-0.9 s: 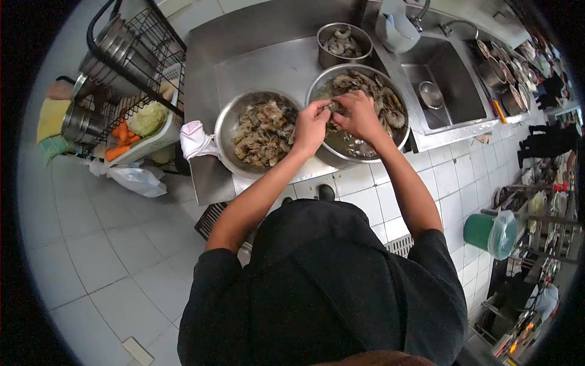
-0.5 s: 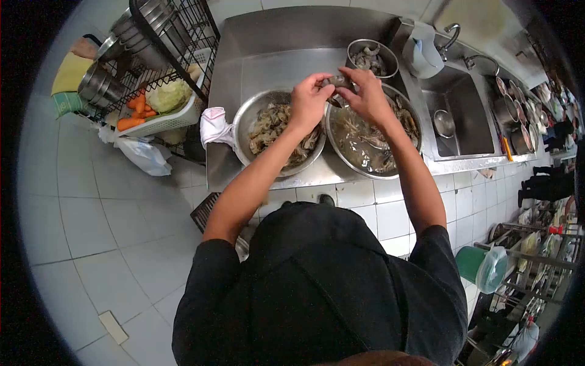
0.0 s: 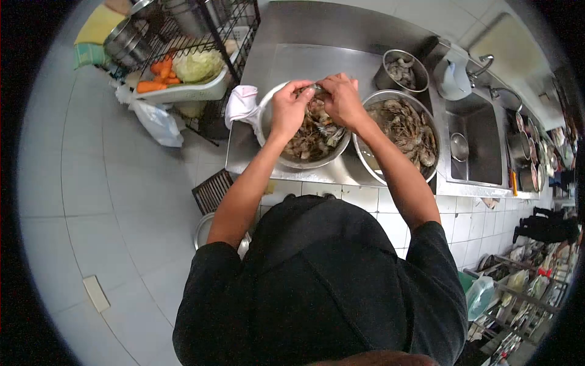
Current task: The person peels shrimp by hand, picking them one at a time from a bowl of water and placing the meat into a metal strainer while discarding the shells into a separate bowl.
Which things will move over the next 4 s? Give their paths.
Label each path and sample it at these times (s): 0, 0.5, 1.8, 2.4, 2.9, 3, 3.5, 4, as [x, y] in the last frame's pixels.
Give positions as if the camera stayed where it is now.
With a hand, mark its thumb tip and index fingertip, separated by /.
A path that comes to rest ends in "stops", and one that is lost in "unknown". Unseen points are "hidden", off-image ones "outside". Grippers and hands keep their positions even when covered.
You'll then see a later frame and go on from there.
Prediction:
raw grey shrimp: [315, 88] [294, 109] hidden [295, 119] [306, 116] [307, 118] [293, 120] hidden
left hand: [312, 92]/[312, 87] [288, 110]/[291, 110] [292, 113]/[299, 120] [297, 122]/[300, 115] [304, 119]/[307, 113] [303, 121]/[306, 113] [287, 119]/[289, 112] [294, 117]/[293, 113]
right hand: [328, 96]/[318, 86] [304, 111]/[295, 103] [298, 128]/[299, 125] [300, 123]/[304, 115] [313, 115]/[311, 110] [316, 113]/[313, 108] [313, 110]/[311, 106] [303, 135]/[306, 132]

